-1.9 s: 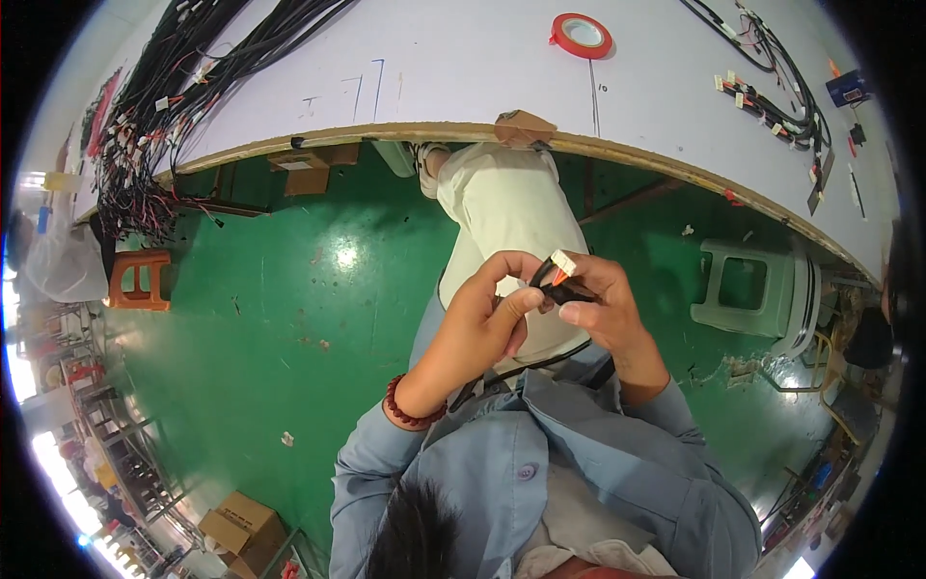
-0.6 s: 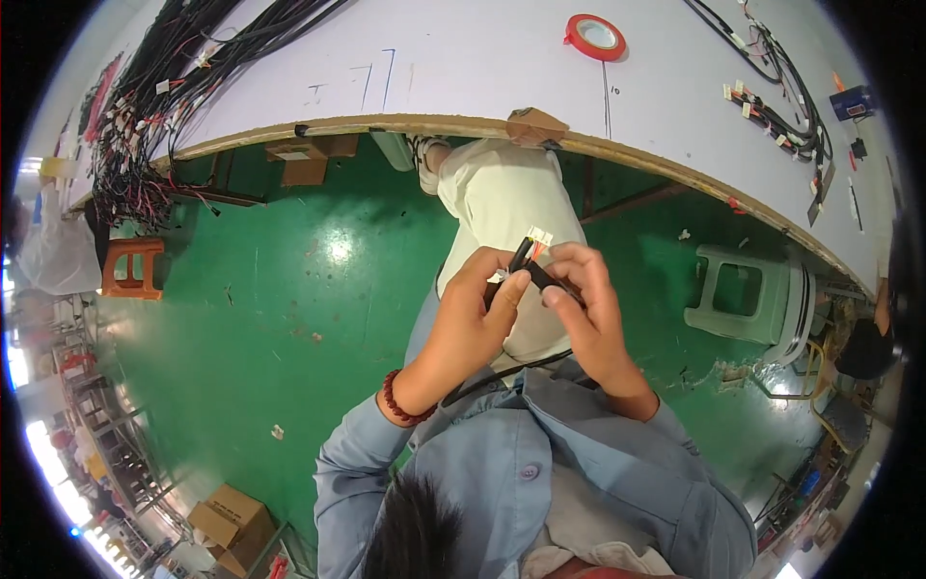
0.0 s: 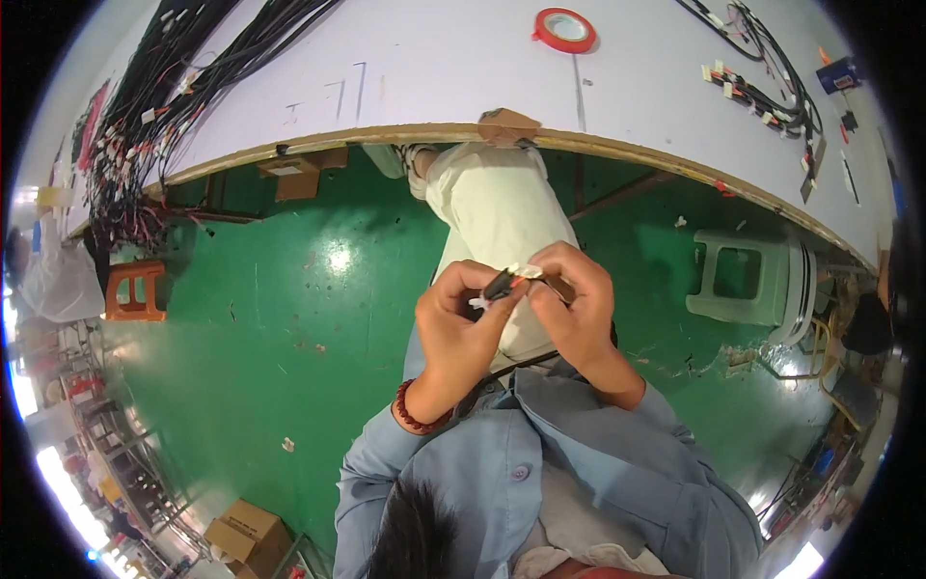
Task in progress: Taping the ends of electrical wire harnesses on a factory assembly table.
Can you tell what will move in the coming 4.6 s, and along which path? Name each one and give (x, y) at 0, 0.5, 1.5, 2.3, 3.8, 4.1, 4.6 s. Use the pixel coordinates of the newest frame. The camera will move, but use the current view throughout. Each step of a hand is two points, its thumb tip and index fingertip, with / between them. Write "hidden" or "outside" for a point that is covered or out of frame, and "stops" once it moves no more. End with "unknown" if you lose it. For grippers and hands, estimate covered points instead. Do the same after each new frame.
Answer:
black tape roll: (560, 291) (709, 109) (686, 102) stops
black wire harness with white connectors: (499, 285) (500, 242) (540, 263) (554, 267) (574, 306) (564, 289) (514, 312)
left hand: (521, 292)/(504, 287) (530, 254)/(516, 249) (565, 292)/(560, 247) (539, 277)/(553, 267) (568, 322)/(556, 300) (556, 308)/(553, 286) (515, 262)/(544, 261)
right hand: (536, 283)/(535, 278) (688, 106)/(693, 92) (575, 275)/(563, 270) (564, 297)/(568, 277) (568, 301)/(607, 266) (590, 281)/(591, 251) (602, 280)/(594, 217)

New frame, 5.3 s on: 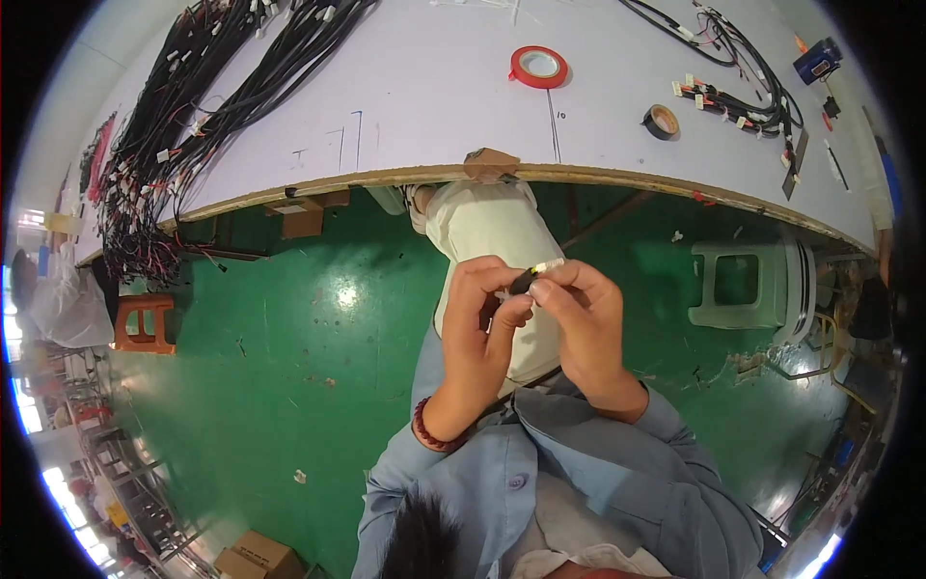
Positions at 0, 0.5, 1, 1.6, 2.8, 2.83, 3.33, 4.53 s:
black wire harness with white connectors: (519, 284) (507, 314) (522, 299) (489, 266) (423, 271) (423, 275) (490, 345) (514, 323)
left hand: (519, 297)/(512, 280) (510, 291)/(520, 274) (535, 303)/(528, 261) (504, 273)/(482, 242) (295, 239)/(324, 222) (290, 243)/(319, 225) (351, 345)/(323, 338) (488, 334)/(493, 322)
right hand: (536, 301)/(538, 285) (533, 303)/(529, 271) (544, 277)/(536, 266) (509, 263)/(509, 252) (510, 312)/(490, 277) (522, 308)/(502, 279) (563, 321)/(557, 307) (595, 292)/(582, 268)

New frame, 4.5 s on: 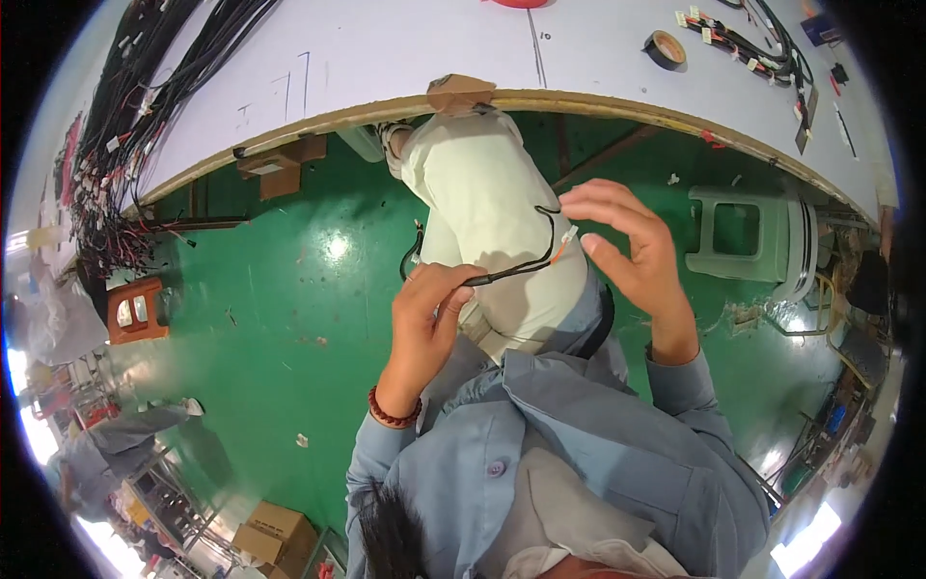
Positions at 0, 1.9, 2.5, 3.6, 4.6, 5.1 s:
black tape roll: (664, 51) hidden (530, 258) (531, 285) (511, 273) (517, 263)
black wire harness with white connectors: (499, 275) (497, 258) (504, 276) (504, 271) (494, 278) (409, 291)
left hand: (471, 288)/(476, 274) (485, 270)/(496, 284) (502, 283)/(513, 289) (499, 277)/(505, 276) (489, 286)/(498, 297) (495, 296)/(500, 289)
right hand: (592, 239)/(576, 212) (641, 220)/(635, 221) (544, 264)/(516, 256) (536, 305)/(524, 246) (513, 304)/(508, 260) (570, 242)/(531, 242)

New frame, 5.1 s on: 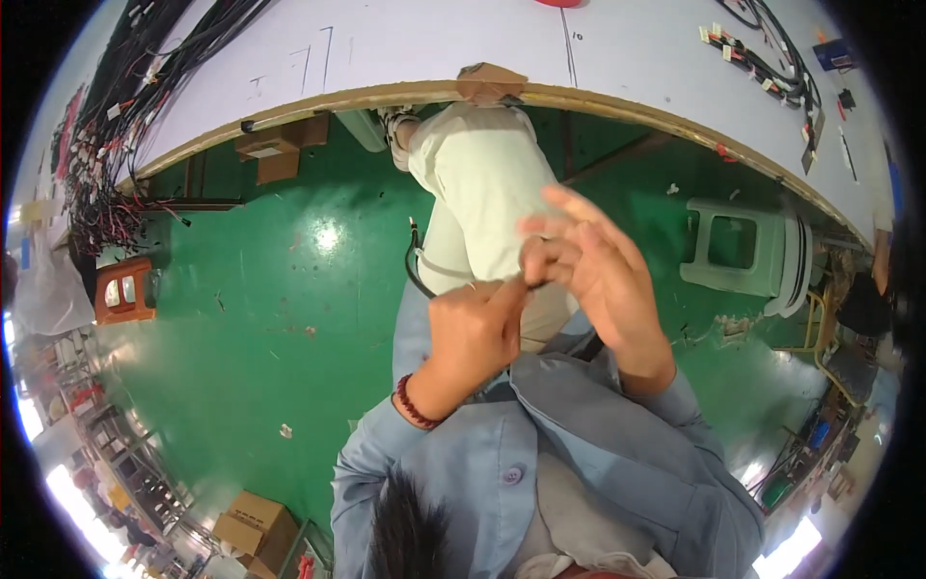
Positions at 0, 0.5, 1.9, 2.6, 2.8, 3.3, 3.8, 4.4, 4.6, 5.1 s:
black tape roll: (537, 262) (520, 284) (540, 296) (527, 254) (528, 269) (622, 156) (681, 76) (701, 68) stops
black wire harness with white connectors: (420, 282) (503, 289) (506, 278) (511, 279) (524, 283) (487, 260) (318, 304) (201, 398) hidden hidden
left hand: (508, 294)/(514, 287) (500, 292)/(506, 311) (500, 285)/(500, 281) (508, 285)/(514, 291) (514, 294)/(517, 308) (449, 264)/(450, 270) (310, 301)/(339, 303) unknown
right hand: (595, 244)/(553, 242) (527, 310)/(523, 268) (536, 326)/(538, 309) (552, 285)/(542, 245) (537, 301)/(504, 249) (533, 330)/(528, 351) (669, 71)/(678, 59) (429, 319)/(390, 298) unknown

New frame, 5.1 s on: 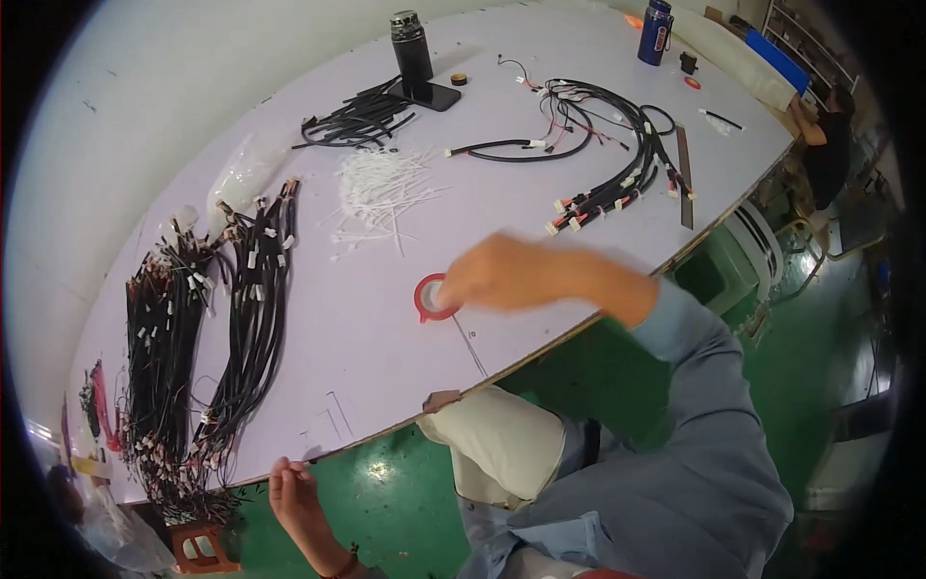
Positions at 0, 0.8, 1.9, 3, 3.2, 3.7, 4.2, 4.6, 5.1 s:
black wire harness with white connectors: hidden (604, 191) (536, 331) (479, 476) (478, 474) (492, 464) (495, 477) (511, 474) (454, 492)
left hand: (283, 473)/(282, 457) (407, 439)/(416, 432) (433, 440)/(450, 398) (479, 495)/(488, 475) (479, 493)/(487, 479) (490, 483)/(485, 464) (495, 479)/(496, 461) (519, 477)/(508, 468) (465, 485)/(450, 488)
right hand: (463, 299)/(447, 304) (606, 192)/(595, 184) (605, 227)/(596, 224) (498, 475)/(485, 470) (495, 478)/(485, 472) (500, 477)/(503, 469) (509, 478)/(515, 474) (525, 471)/(525, 465) (547, 211)/(539, 190)

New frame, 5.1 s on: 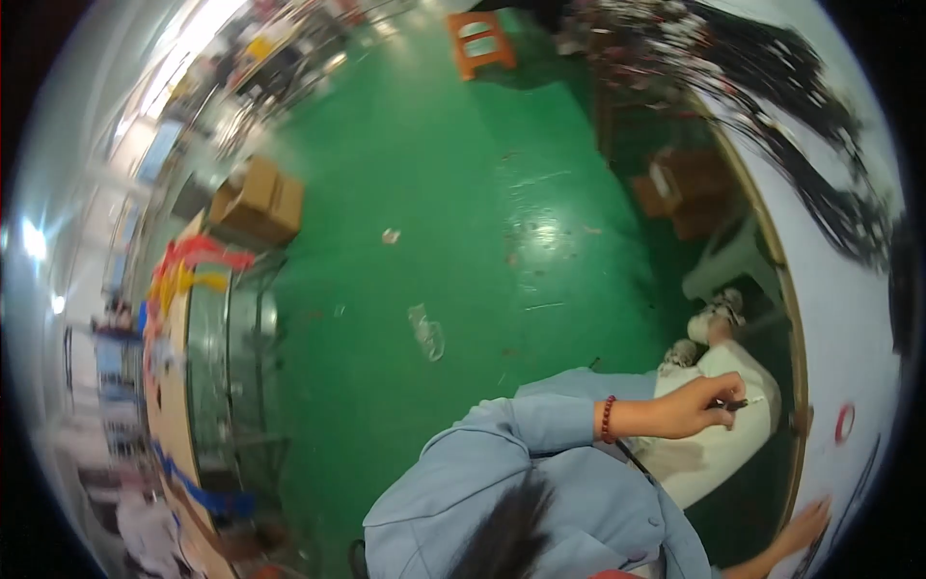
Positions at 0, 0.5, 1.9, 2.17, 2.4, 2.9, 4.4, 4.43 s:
black tape roll: hidden hidden (702, 378) (712, 408) (719, 426) (716, 433) (724, 460) (727, 458)
black wire harness with white connectors: (721, 405) (704, 350) (655, 349) (679, 364) (691, 390) (696, 389) (702, 422) (705, 424)
left hand: (726, 420)/(729, 404) (708, 367)/(697, 350) (678, 358)/(672, 338) (694, 392)/(686, 363) (702, 416)/(699, 387) (703, 418)/(704, 389) (700, 446)/(706, 423) (702, 443)/(707, 425)
right hand: (820, 498)/(832, 494) (785, 358)/(780, 349) (696, 381)/(706, 358) (709, 423)/(727, 388) (705, 440)/(731, 406) (696, 444)/(716, 441) (715, 456)/(715, 449) (718, 455)/(718, 448)

